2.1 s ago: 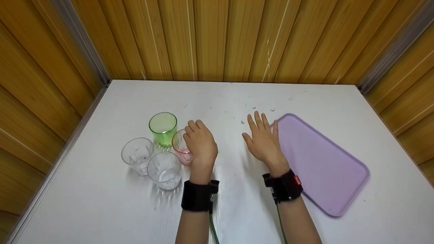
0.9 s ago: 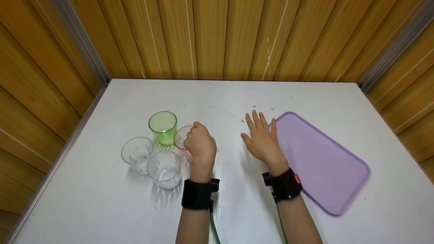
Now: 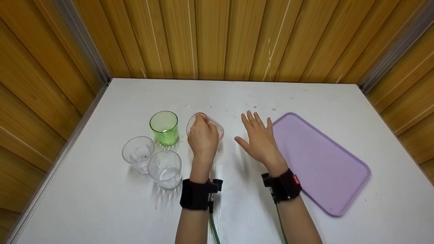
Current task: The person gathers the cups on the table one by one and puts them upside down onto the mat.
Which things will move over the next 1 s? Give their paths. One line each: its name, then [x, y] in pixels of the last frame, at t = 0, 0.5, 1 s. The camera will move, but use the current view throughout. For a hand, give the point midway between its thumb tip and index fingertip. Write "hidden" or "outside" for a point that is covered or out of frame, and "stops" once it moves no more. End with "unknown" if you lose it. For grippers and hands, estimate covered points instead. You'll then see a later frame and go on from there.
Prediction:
pink translucent cup: [205, 129] [218, 125] [226, 125]
left hand: [210, 125] [216, 122] [220, 122]

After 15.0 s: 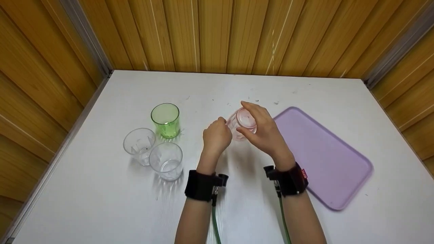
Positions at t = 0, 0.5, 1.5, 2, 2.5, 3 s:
pink translucent cup: [242, 123] [243, 124] [244, 123] [246, 124] [250, 123] [256, 122]
right hand: [243, 118] [243, 117] [244, 117] [246, 117] [251, 114] [257, 113]

